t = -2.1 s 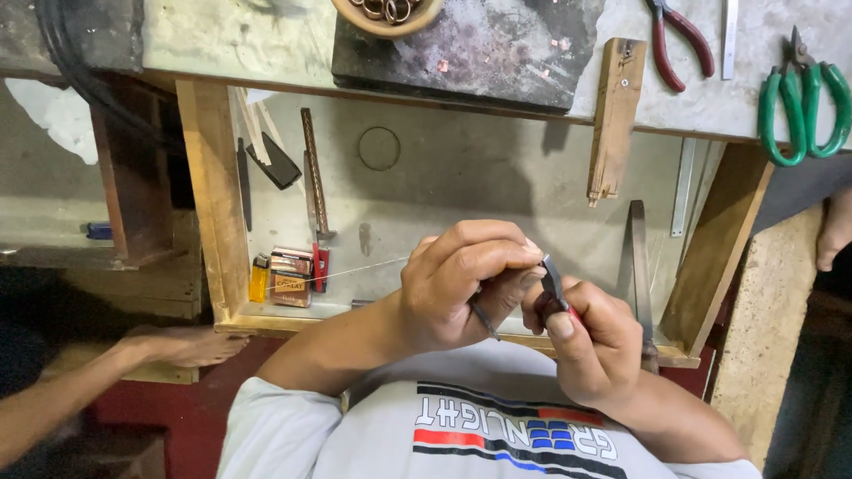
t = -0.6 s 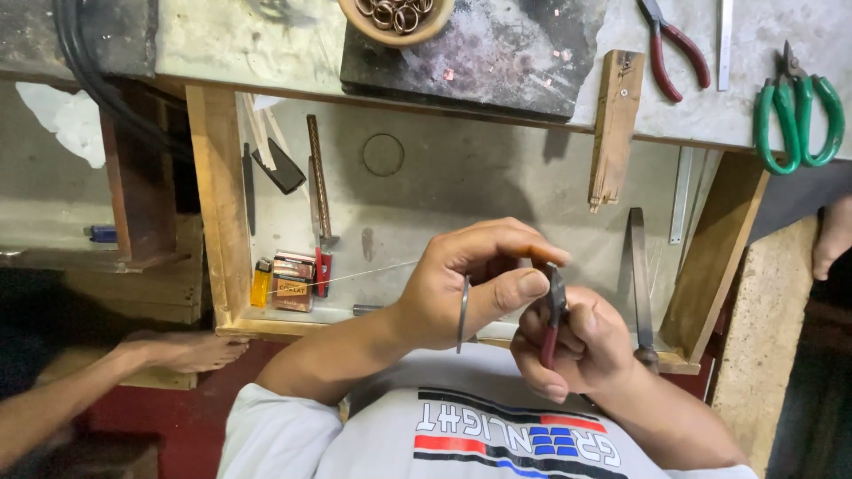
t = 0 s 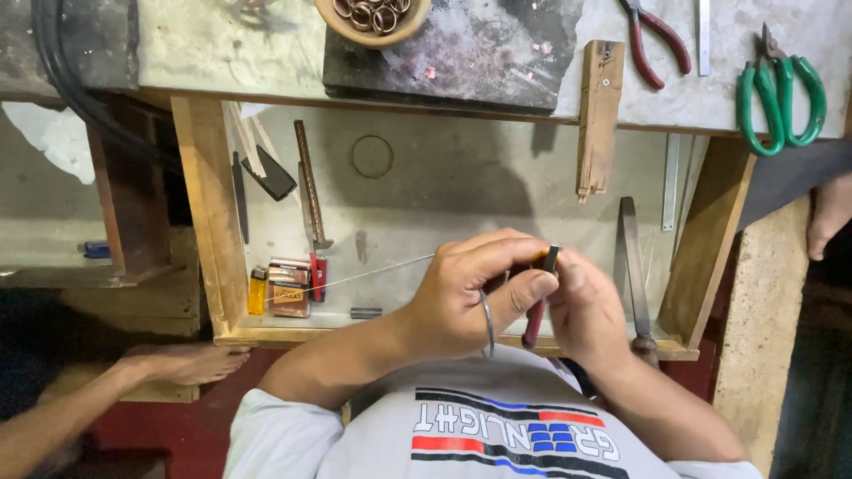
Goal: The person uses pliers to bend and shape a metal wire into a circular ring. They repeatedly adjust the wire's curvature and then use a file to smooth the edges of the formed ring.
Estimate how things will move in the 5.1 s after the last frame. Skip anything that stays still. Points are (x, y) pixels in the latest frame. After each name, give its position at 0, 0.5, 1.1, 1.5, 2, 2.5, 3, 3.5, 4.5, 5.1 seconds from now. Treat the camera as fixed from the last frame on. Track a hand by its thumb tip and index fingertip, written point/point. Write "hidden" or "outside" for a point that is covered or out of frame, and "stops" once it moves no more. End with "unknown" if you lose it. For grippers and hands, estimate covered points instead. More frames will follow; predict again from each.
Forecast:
red-handled flat pliers with black handle ends: (539, 290) (528, 287) (531, 276) (544, 266) (519, 255) (516, 280) (540, 287) (523, 306) (562, 296) (564, 303)
large metal wire ring: (487, 323) (496, 330) (499, 330) (502, 330) (499, 315) (488, 291) hidden hidden hidden hidden
tiny silver metal piece: (555, 246) (566, 256) (565, 252) (566, 250) hidden hidden hidden hidden (568, 263) (540, 271)
left hand: (543, 274)/(563, 260) (555, 289)/(551, 267) (549, 282)/(557, 255) (543, 275)/(555, 238) (544, 259)/(551, 235) (512, 229)/(525, 205) (451, 268)/(478, 223) (511, 273)/(517, 268) (513, 263)/(513, 250) (523, 280)/(531, 275)
right hand: (572, 260)/(539, 272) (578, 254)/(578, 253) (576, 249)/(576, 255) (575, 247)/(579, 251) (576, 253)/(571, 262) (510, 243)/(499, 257) (528, 259)/(527, 266) (517, 278)/(506, 273) (537, 310)/(525, 306) (534, 305)/(533, 276)

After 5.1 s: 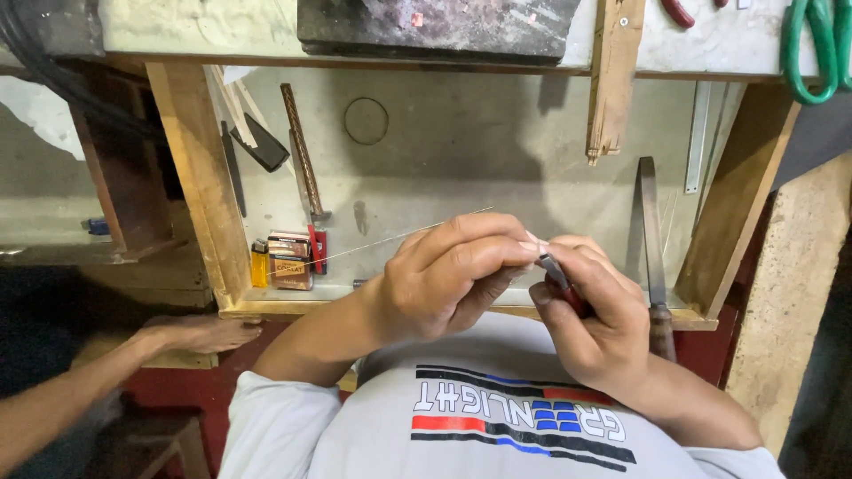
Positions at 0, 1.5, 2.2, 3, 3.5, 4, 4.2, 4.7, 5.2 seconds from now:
red-handled flat pliers with black handle ends: (564, 285) (573, 283) (672, 18) (660, 101) stops
green-handled snips: (819, 35) (819, 35) (819, 35) (786, 141) (773, 182) (569, 322) (553, 329) (559, 341) (559, 344)
tiny silver metal piece: (543, 247) (548, 247) hidden hidden hidden hidden hidden (538, 286) (537, 297)
left hand: (519, 260)/(530, 254) (540, 257)/(544, 248) (463, 228)/(465, 220) (490, 244)/(491, 229) (516, 257)/(513, 246) (524, 285)/(523, 264) (513, 281)/(516, 261) (522, 300)/(521, 276) (519, 309)/(524, 289)
right hand: (538, 283)/(537, 252) (547, 279)/(543, 260) (647, 71)/(674, 7) unknown

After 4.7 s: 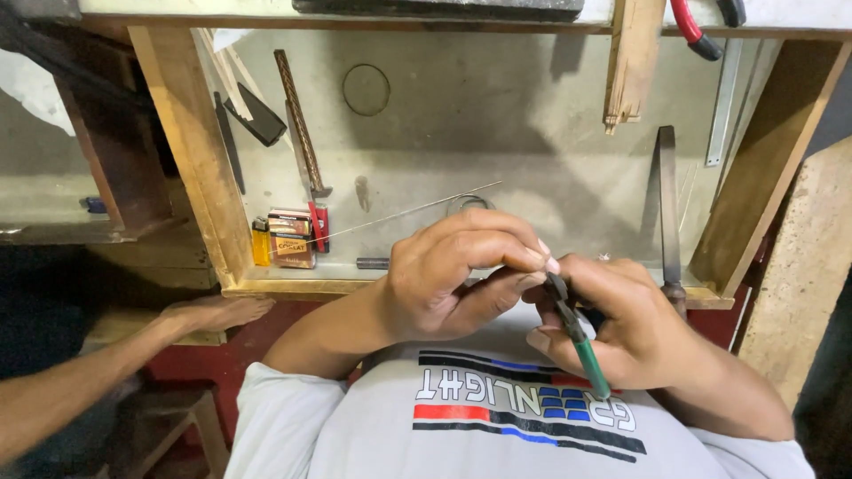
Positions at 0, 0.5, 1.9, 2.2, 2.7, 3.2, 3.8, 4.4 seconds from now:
green-handled snips: (572, 326) (573, 330) (590, 360) (591, 362) (590, 361) (589, 353) stops
left hand: (534, 283)/(532, 257) (531, 292)/(536, 271) (541, 306)/(548, 287) (539, 305)/(548, 289) (540, 304)/(549, 288) (539, 298)/(549, 284) (541, 300)/(547, 287) (535, 306)/(544, 285)
right hand: (534, 334)/(538, 300) (536, 329)/(548, 308) (540, 371)/(562, 347) (541, 370)/(565, 345) (543, 366)/(562, 342) (543, 344)/(563, 343) (544, 341)/(564, 341) (553, 342)/(567, 340)

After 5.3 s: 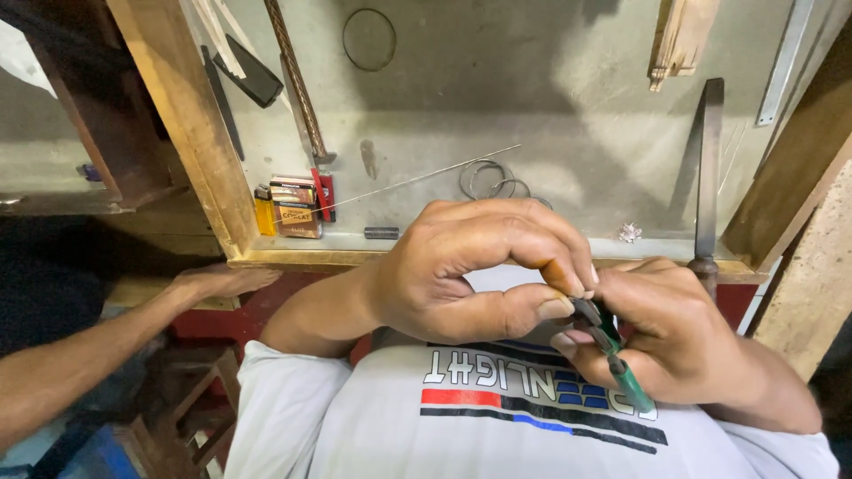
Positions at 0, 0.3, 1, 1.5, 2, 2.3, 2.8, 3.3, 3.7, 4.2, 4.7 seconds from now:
red-handled flat pliers with black handle ends: outside outside outside outside outside outside outside outside outside (656, 240) (614, 225)
green-handled snips: (612, 351) (613, 351) (614, 340) (601, 309) (617, 295) (657, 260) outside outside outside stops
left hand: (559, 306)/(570, 283) (559, 303)/(570, 286) (561, 287)/(583, 269) (563, 242)/(578, 236) (576, 221)/(592, 216) (562, 184)/(579, 183) (566, 179)/(580, 172) (477, 166)/(495, 171) (532, 173)/(553, 173) (546, 170)/(566, 170) (548, 188)/(569, 183)
right hand: (565, 326)/(585, 332) (577, 330)/(587, 334) (572, 322)/(583, 323) (548, 310)/(566, 299) (560, 305)/(553, 286) (592, 267)/(597, 241) (829, 61)/outside outside outside (614, 233)/(607, 201) (592, 234)/(611, 244)

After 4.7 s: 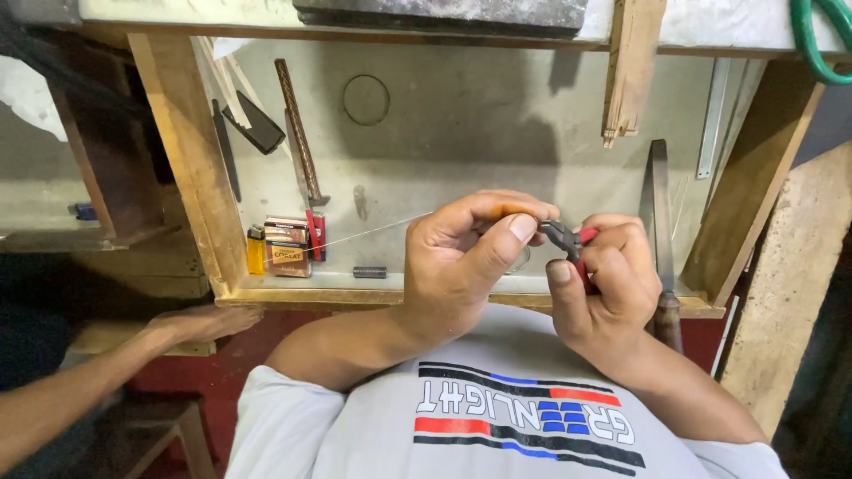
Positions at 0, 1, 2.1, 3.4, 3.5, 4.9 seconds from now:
red-handled flat pliers with black handle ends: (578, 249) (580, 269) (577, 280) (568, 255) (565, 253) (598, 331)
large metal wire ring: hidden hidden hidden (467, 227) (467, 223) (515, 269)
tiny silver metal piece: (543, 222) (542, 233) hidden (532, 208) (530, 204) (525, 281)
left hand: (525, 223)/(541, 219) (526, 237)/(539, 230) (533, 260)/(535, 246) (456, 226)/(447, 227) (463, 216)/(454, 222) (520, 275)/(535, 264)
right hand: (564, 265)/(581, 275) (569, 277)/(590, 304) (568, 294)/(592, 317) (554, 254)/(570, 239) (545, 252)/(556, 222) (569, 324)/(566, 301)

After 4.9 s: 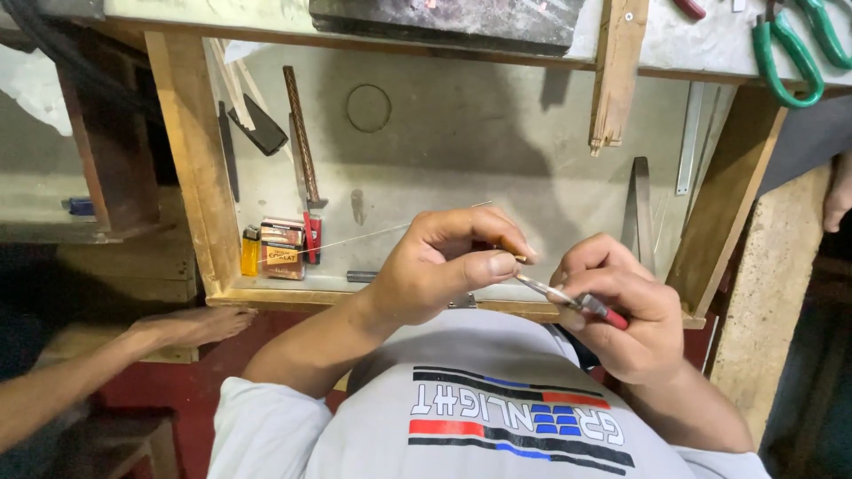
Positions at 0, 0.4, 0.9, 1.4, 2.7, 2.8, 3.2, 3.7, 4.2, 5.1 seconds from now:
red-handled flat pliers with black handle ends: (588, 305) (584, 299) (584, 302) (594, 311) (592, 307) (595, 302) (605, 294) (583, 306) stops
large metal wire ring: (511, 255) (542, 288) (543, 288) (538, 287) (525, 271) (524, 267) (468, 229) (498, 217) stops
left hand: (516, 259)/(530, 249) (510, 275)/(522, 270) (517, 284)/(528, 275) (520, 285)/(531, 279) (512, 271)/(528, 265) (519, 269)/(528, 262) (489, 240)/(492, 198) (532, 281)/(538, 272) (523, 282)/(527, 284) (529, 291)/(531, 285)
right hand: (559, 317)/(557, 294) (600, 312)/(568, 281) (604, 317)/(575, 287) (608, 324)/(579, 290) (599, 320)/(580, 289) (601, 312)/(581, 287) (581, 297)/(586, 263) (576, 288)/(574, 270) (569, 285)/(571, 263) (570, 287)/(562, 267)

